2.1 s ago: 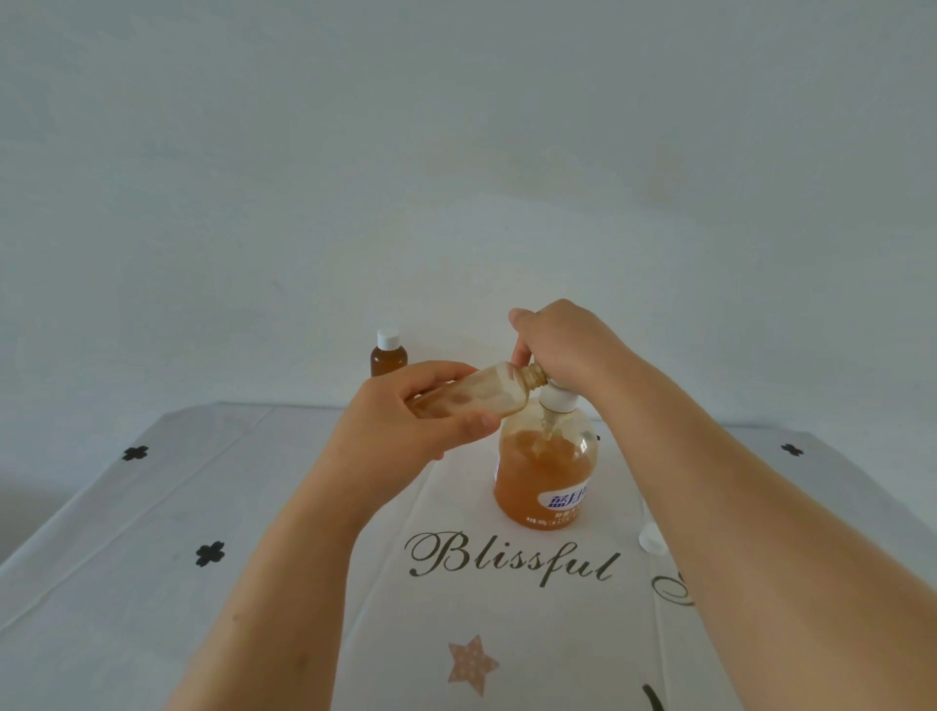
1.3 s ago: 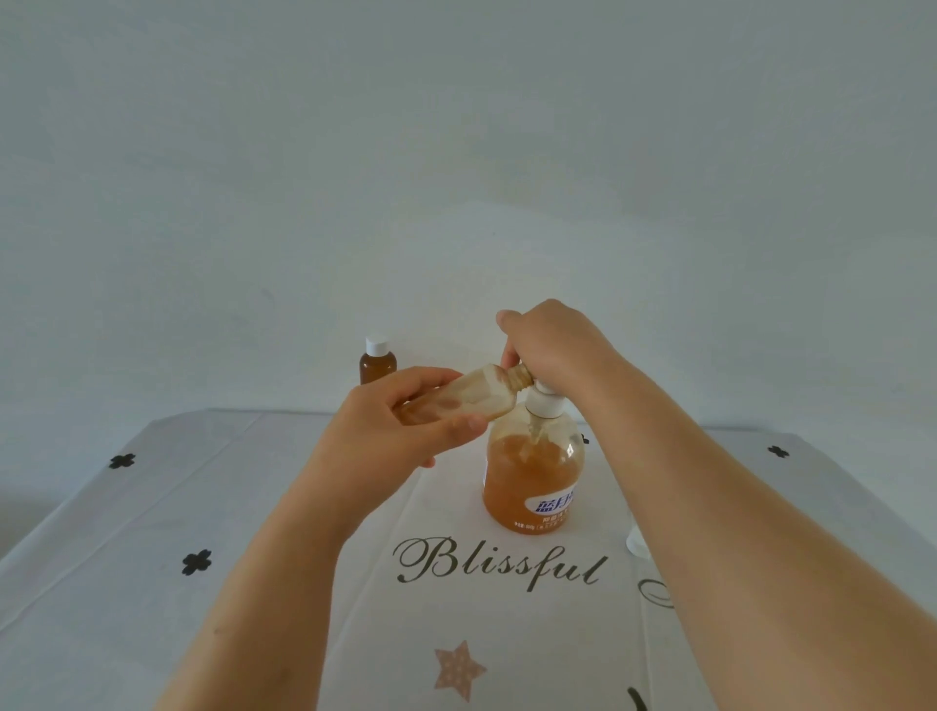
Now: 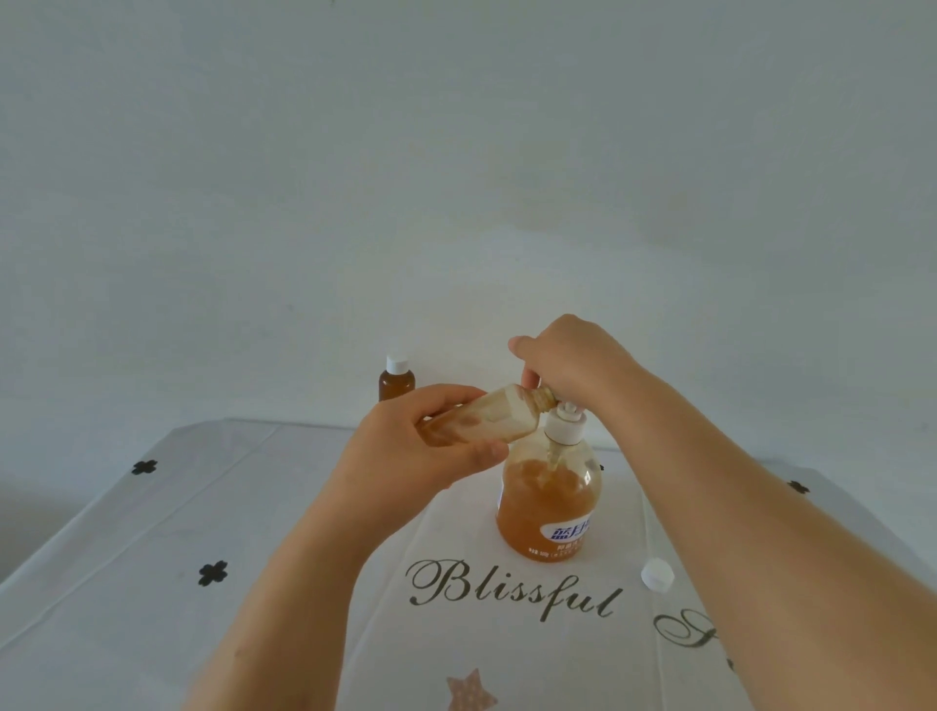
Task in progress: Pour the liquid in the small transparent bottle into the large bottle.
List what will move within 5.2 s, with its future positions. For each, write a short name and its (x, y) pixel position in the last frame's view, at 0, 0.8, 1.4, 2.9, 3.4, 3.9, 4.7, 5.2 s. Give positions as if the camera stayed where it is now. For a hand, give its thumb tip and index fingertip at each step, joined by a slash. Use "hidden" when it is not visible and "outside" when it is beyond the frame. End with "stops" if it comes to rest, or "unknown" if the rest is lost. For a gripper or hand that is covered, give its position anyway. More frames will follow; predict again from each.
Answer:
right hand: (523, 345)/(525, 384) (518, 346)/(521, 387) (523, 359)/(523, 383) (525, 354)/(522, 385) (522, 347)/(524, 378) (505, 334)/(519, 383) (520, 350)/(522, 383) (502, 328)/(516, 388)

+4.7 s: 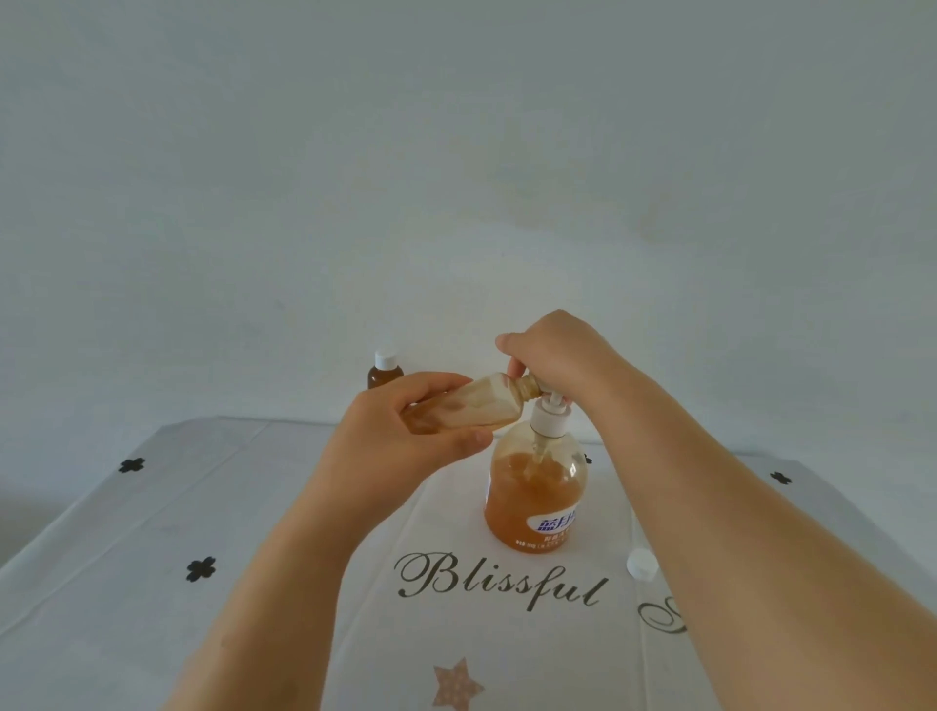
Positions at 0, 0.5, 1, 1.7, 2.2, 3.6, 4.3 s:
left hand: (488, 435)/(471, 382) (487, 442)/(475, 396) (487, 441)/(474, 389) (487, 442)/(474, 387) (488, 441)/(475, 386) (493, 436)/(478, 379) (487, 449)/(475, 406)
right hand: (509, 344)/(510, 377) (490, 323)/(505, 383) (496, 327)/(508, 380) (506, 347)/(513, 383) (510, 350)/(514, 381) (515, 337)/(524, 377) (504, 350)/(517, 383)

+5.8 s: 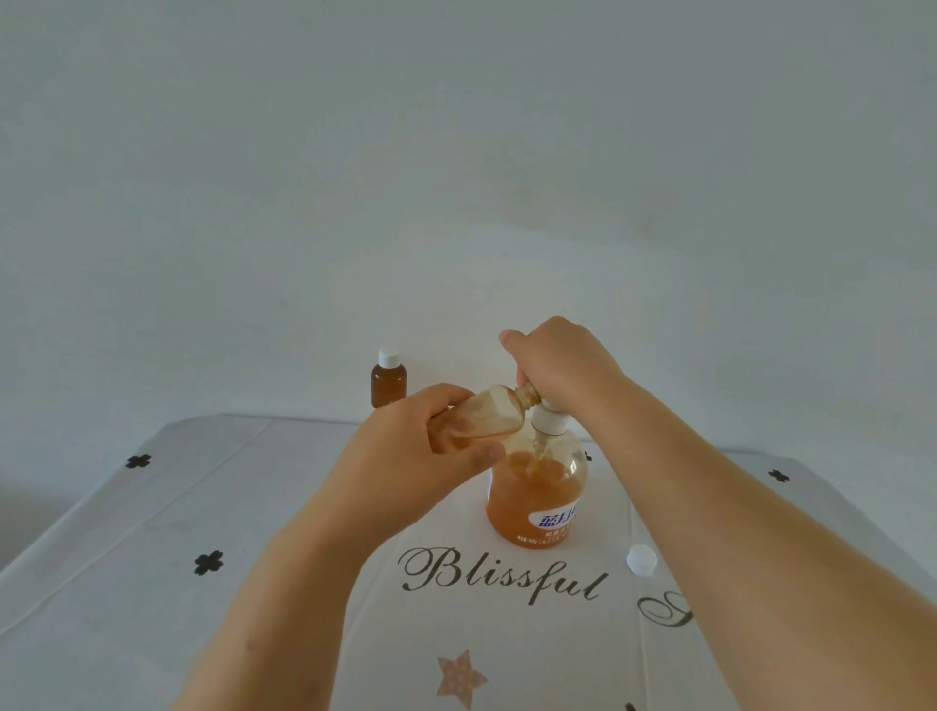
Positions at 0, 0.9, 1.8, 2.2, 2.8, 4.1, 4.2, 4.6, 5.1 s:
left hand: (501, 444)/(488, 410) (499, 442)/(485, 406) (508, 438)/(492, 405) (501, 444)/(487, 405) (501, 433)/(489, 385) (499, 435)/(487, 387) (497, 434)/(487, 387) (491, 442)/(487, 413) (496, 429)/(479, 366)
right hand: (514, 337)/(521, 377) (522, 355)/(511, 383) (517, 345)/(506, 384) (520, 366)/(506, 388) (525, 354)/(509, 380) (523, 359)/(505, 381) (519, 355)/(502, 378) (520, 362)/(507, 381) (513, 339)/(511, 373)

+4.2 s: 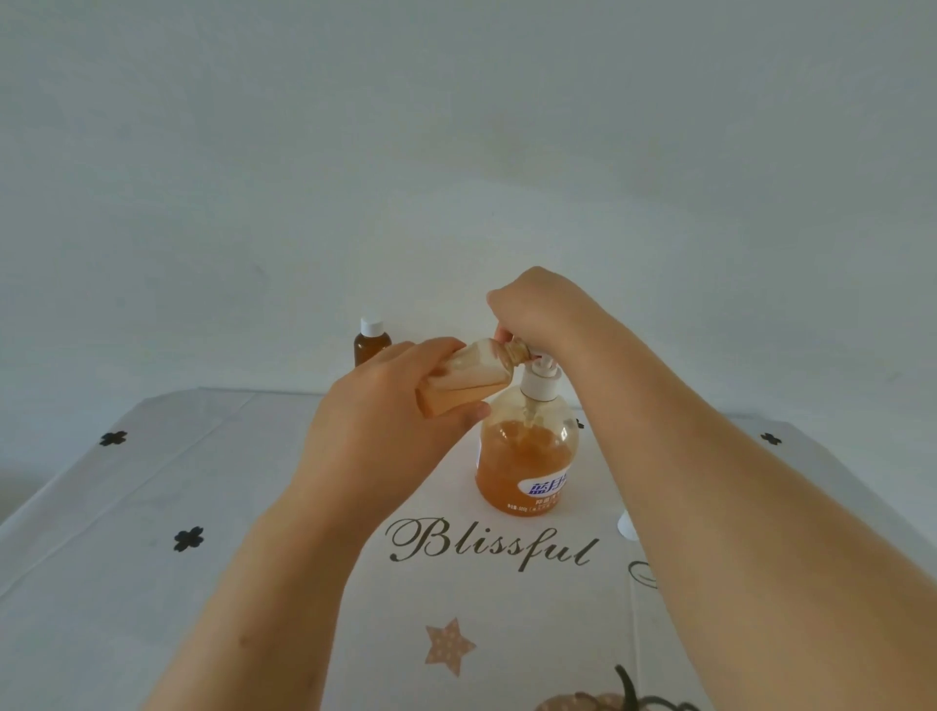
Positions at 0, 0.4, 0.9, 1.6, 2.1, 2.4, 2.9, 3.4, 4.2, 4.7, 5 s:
left hand: (484, 401)/(473, 352) (479, 409)/(474, 380) (483, 395)/(465, 330) (485, 414)/(465, 375) (489, 403)/(466, 356) (487, 403)/(464, 353) (483, 410)/(466, 365) (487, 401)/(469, 351) (484, 412)/(469, 369) (492, 402)/(476, 353) (489, 402)/(471, 354)
right hand: (508, 320)/(491, 345) (510, 328)/(497, 348) (502, 304)/(500, 340) (514, 309)/(493, 344) (506, 286)/(498, 336) (512, 288)/(503, 335) (517, 321)/(499, 343) (517, 317)/(497, 340) (515, 332)/(494, 350) (508, 302)/(503, 326) (512, 318)/(499, 347)

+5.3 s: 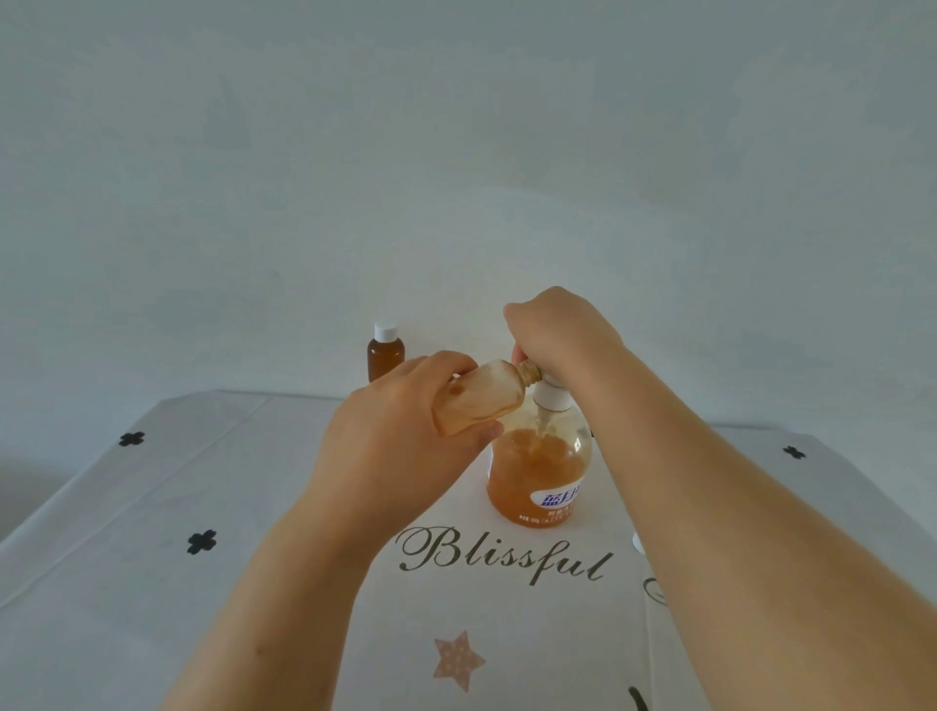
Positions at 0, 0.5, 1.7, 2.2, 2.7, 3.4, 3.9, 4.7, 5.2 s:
left hand: (497, 419)/(483, 376) (501, 414)/(487, 367) (500, 413)/(485, 360) (503, 408)/(488, 359) (501, 418)/(485, 366) (503, 408)/(486, 347) (498, 416)/(487, 359) (501, 406)/(487, 342) (497, 416)/(487, 357)

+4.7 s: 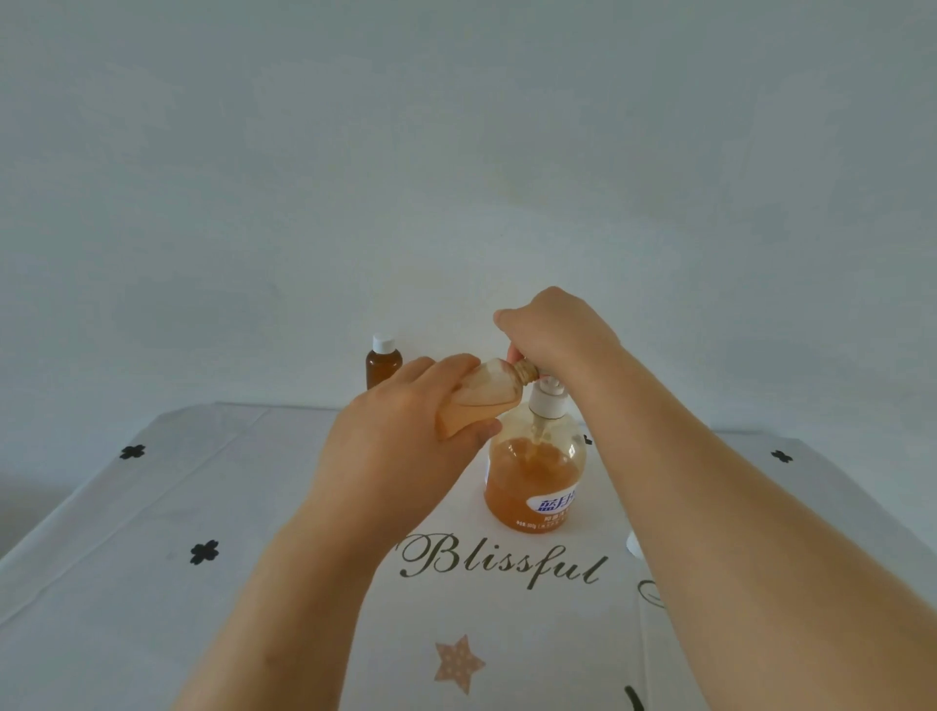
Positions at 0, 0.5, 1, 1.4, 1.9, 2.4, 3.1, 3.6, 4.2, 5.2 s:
left hand: (497, 414)/(482, 352) (493, 423)/(482, 367) (494, 418)/(479, 348) (490, 427)/(485, 376) (491, 419)/(483, 363) stops
right hand: (516, 329)/(509, 354) (517, 340)/(510, 362) (519, 318)/(513, 348) (515, 328)/(510, 358) (511, 327)/(507, 356) (514, 318)/(510, 355) (513, 321)/(510, 356) (514, 321)/(511, 358) (516, 323)/(514, 358) (509, 302)/(515, 349)

